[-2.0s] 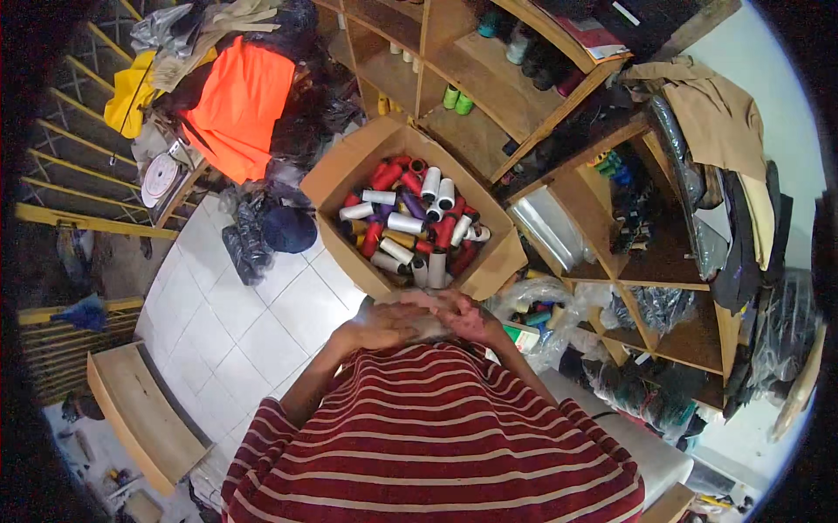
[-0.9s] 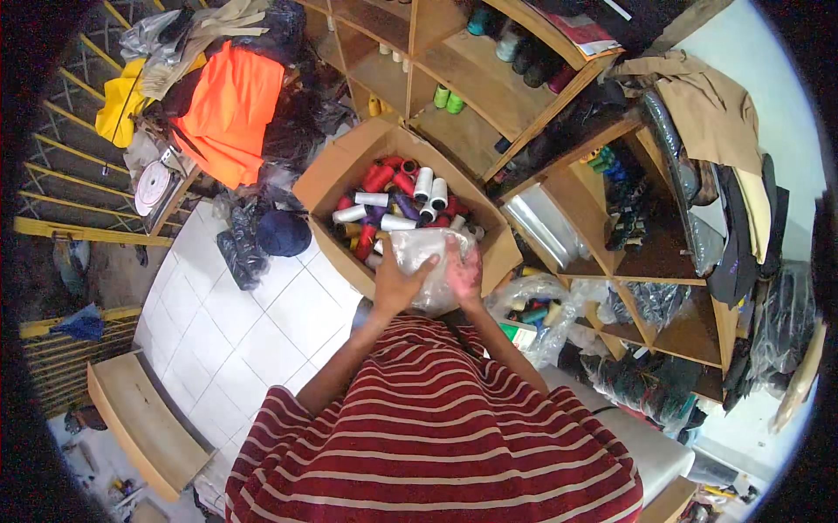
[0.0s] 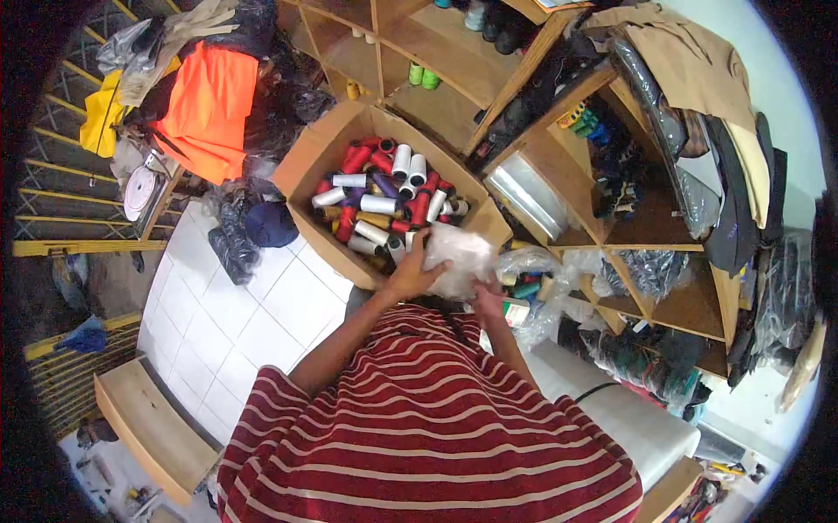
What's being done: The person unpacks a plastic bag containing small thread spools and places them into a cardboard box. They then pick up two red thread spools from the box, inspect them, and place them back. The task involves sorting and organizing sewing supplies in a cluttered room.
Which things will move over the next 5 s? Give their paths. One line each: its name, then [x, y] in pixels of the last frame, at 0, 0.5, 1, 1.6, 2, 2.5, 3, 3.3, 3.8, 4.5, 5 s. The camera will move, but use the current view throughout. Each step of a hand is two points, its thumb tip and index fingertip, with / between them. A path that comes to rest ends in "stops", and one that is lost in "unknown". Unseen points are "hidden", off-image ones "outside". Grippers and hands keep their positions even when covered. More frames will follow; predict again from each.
clear plastic bag: [458, 260] [516, 296] [518, 289] [534, 291] stops
cardboard box of thread spools: [389, 205] [389, 205] [389, 205] [390, 208] [393, 208] [399, 210] [399, 208] [402, 213] [398, 212] [399, 215] [409, 219]
left hand: [444, 261]/[426, 230] [402, 298]/[397, 280] [362, 292]/[366, 272] [317, 241]/[318, 229] [314, 233]/[316, 222] [323, 234]/[325, 224] [321, 199]/[316, 177] [319, 185]/[319, 175] [315, 183]/[321, 176] [317, 190]/[326, 174] [321, 190]/[325, 175]
right hand: [474, 281]/[485, 264] [529, 303]/[533, 306] [544, 298]/[555, 304] [473, 275]/[485, 271] [442, 289]/[438, 275] [455, 288]/[453, 277] [461, 290]/[450, 275] [437, 290]/[453, 276] [445, 280]/[450, 267] [442, 279]/[447, 268] [438, 283]/[449, 274]

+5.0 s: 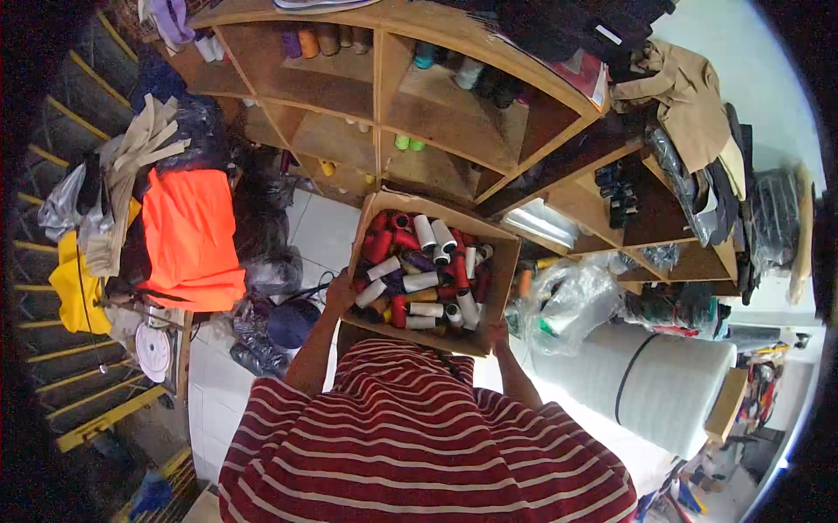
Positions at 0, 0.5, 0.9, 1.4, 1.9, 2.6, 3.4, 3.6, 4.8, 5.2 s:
cardboard box of thread spools: [427, 273] [416, 271] [419, 271] [418, 271] [417, 269] [410, 270] [414, 272] [415, 273] [412, 274] [408, 273]
red thread spool: hidden hidden hidden hidden hidden hidden hidden hidden [415, 243] [439, 265]
left hand: [346, 286]/[342, 270] [342, 285]/[338, 277] [345, 286]/[337, 276] [344, 289]/[335, 279] [337, 283]/[330, 276] [333, 287]/[325, 283] [339, 297]/[328, 285] [342, 303]/[335, 288] [340, 304]/[331, 280] [337, 301]/[323, 276]
right hand: [484, 322]/[487, 310] [489, 318]/[487, 305] [490, 314]/[482, 306] [479, 319]/[478, 313] [475, 316]/[472, 313] [489, 309]/[477, 306] [428, 289]/[435, 275] [384, 276]/[384, 262] [433, 249]/[406, 235] [465, 271]/[432, 253]

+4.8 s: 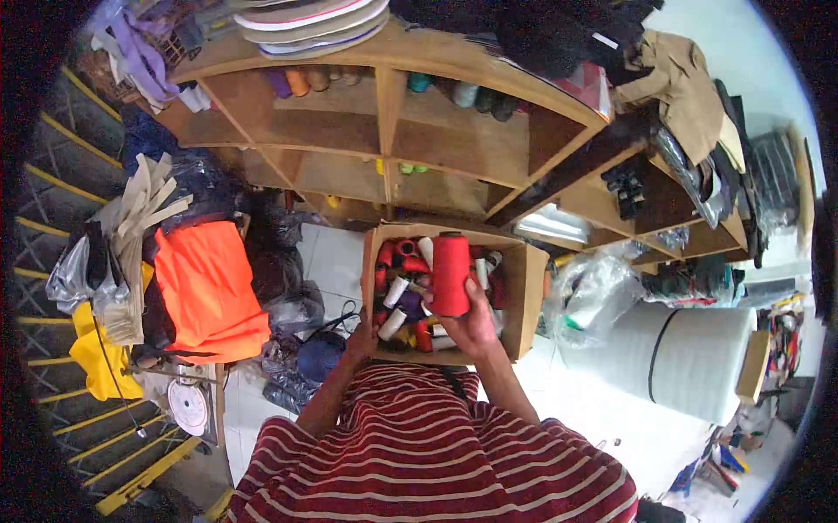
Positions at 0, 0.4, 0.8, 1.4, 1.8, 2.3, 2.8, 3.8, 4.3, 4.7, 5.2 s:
red thread spool: [450, 275] [478, 294] [481, 293] [467, 286] [471, 283] [466, 288] [459, 296] [474, 296] [455, 327] [472, 316] [460, 322]
red thread spool: hidden hidden hidden hidden [408, 271] [409, 277] [396, 287] [395, 286] [393, 289] [403, 288] [407, 296]
left hand: [376, 331]/[364, 310] [373, 329]/[356, 307] [400, 304]/[400, 281] [410, 281]/[409, 266] [409, 279]/[407, 273] [404, 293]/[397, 270] [384, 313]/[398, 270] [405, 286]/[399, 260] [398, 264]/[395, 254] [409, 307]/[393, 264] [417, 297]/[417, 287]
right hand: [470, 280]/[440, 267] [504, 297]/[468, 282] [504, 294]/[472, 287] [489, 285]/[457, 290] [491, 284]/[462, 284] [488, 292]/[461, 283] [471, 311]/[453, 288] [427, 324]/[459, 280] [416, 337]/[455, 304] [422, 329]/[466, 293] [420, 330]/[460, 301]

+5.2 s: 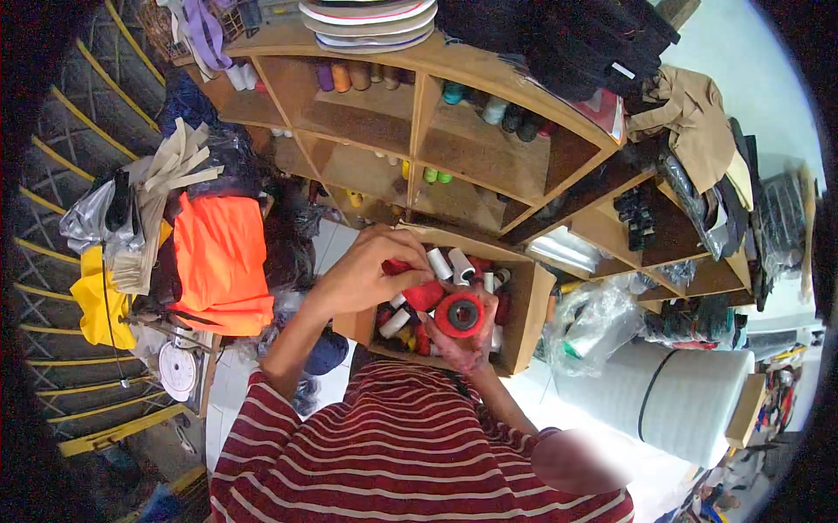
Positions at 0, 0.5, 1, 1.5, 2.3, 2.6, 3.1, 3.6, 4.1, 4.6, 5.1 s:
red thread spool: [461, 315] [453, 320] [452, 322] [452, 320] [452, 319] [451, 321] [478, 311] [467, 326] [473, 324] [497, 303] [488, 281]
left hand: [424, 281]/[425, 273] [424, 248]/[417, 246] [420, 283]/[425, 271] [423, 267]/[427, 260] [408, 279]/[413, 271] [406, 250]/[408, 246] [383, 216]/[404, 213] [395, 263]/[395, 260] [388, 238]/[382, 242] [388, 270]/[391, 212] [399, 287]/[430, 212]
right hand: [421, 319]/[463, 293] [418, 323]/[454, 295] [427, 332]/[463, 293] [422, 330]/[461, 296] [421, 328]/[460, 294] [419, 330]/[456, 297] [430, 323]/[464, 290] [430, 332]/[469, 300] [430, 331]/[473, 296] [444, 318]/[473, 283] [456, 305]/[466, 277]

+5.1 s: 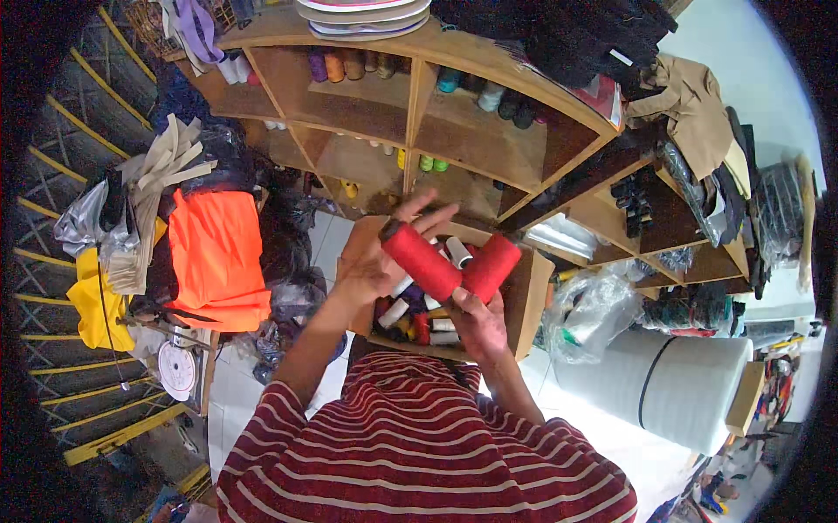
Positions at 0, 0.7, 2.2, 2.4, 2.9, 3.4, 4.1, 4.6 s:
red thread spool: [490, 268] [491, 289] [499, 275] [501, 271] [479, 288] [499, 276] [494, 259] [496, 265]
red thread spool: [422, 259] [434, 244] [428, 246] [429, 246] [423, 255] stops
left hand: [401, 274]/[431, 198] [441, 210]/[441, 224] [445, 283]/[449, 251] [447, 280]/[453, 258] [438, 252]/[434, 242] [371, 189]/[374, 180] [446, 286]/[448, 260] [446, 263]/[444, 256]
right hand: [458, 292]/[467, 264] [444, 290]/[493, 263] [451, 287]/[484, 255] [448, 286]/[486, 250] [435, 297]/[479, 263] [449, 294]/[487, 253] [453, 279]/[476, 245] [444, 286]/[480, 249]

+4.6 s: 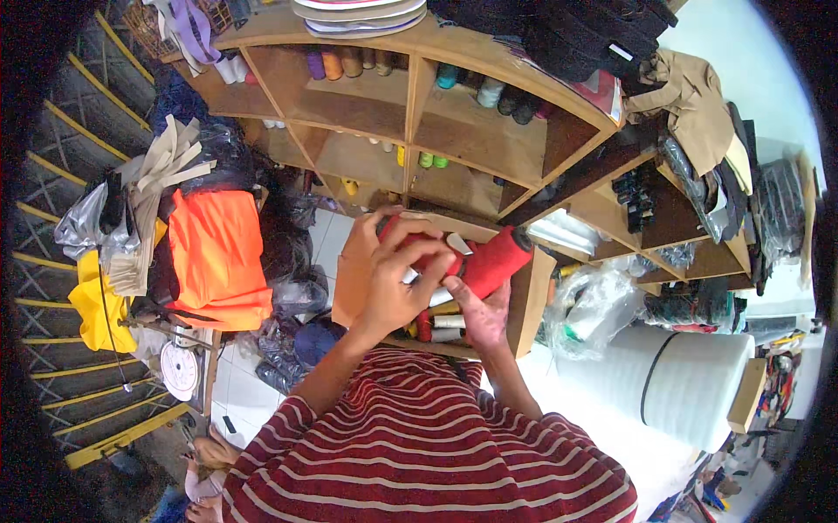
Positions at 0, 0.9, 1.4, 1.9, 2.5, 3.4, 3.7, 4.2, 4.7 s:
red thread spool: [496, 261] [501, 261] [495, 273] [443, 318] [484, 260] [441, 311] [484, 277] [474, 266] [484, 268]
left hand: [446, 260]/[443, 254] [389, 234]/[407, 198] [417, 221]/[417, 212] [447, 222]/[403, 205] [437, 269]/[436, 224] [424, 230]/[430, 238] [378, 219]/[426, 216] [442, 283]/[440, 239] [444, 275]/[436, 261]
right hand: [444, 284]/[480, 246] [473, 273]/[477, 250] [444, 285]/[488, 247] [430, 306]/[448, 291] [467, 268]/[461, 254] [423, 298]/[442, 286] [438, 281]/[478, 254] [459, 277]/[449, 266] [454, 280]/[458, 261]

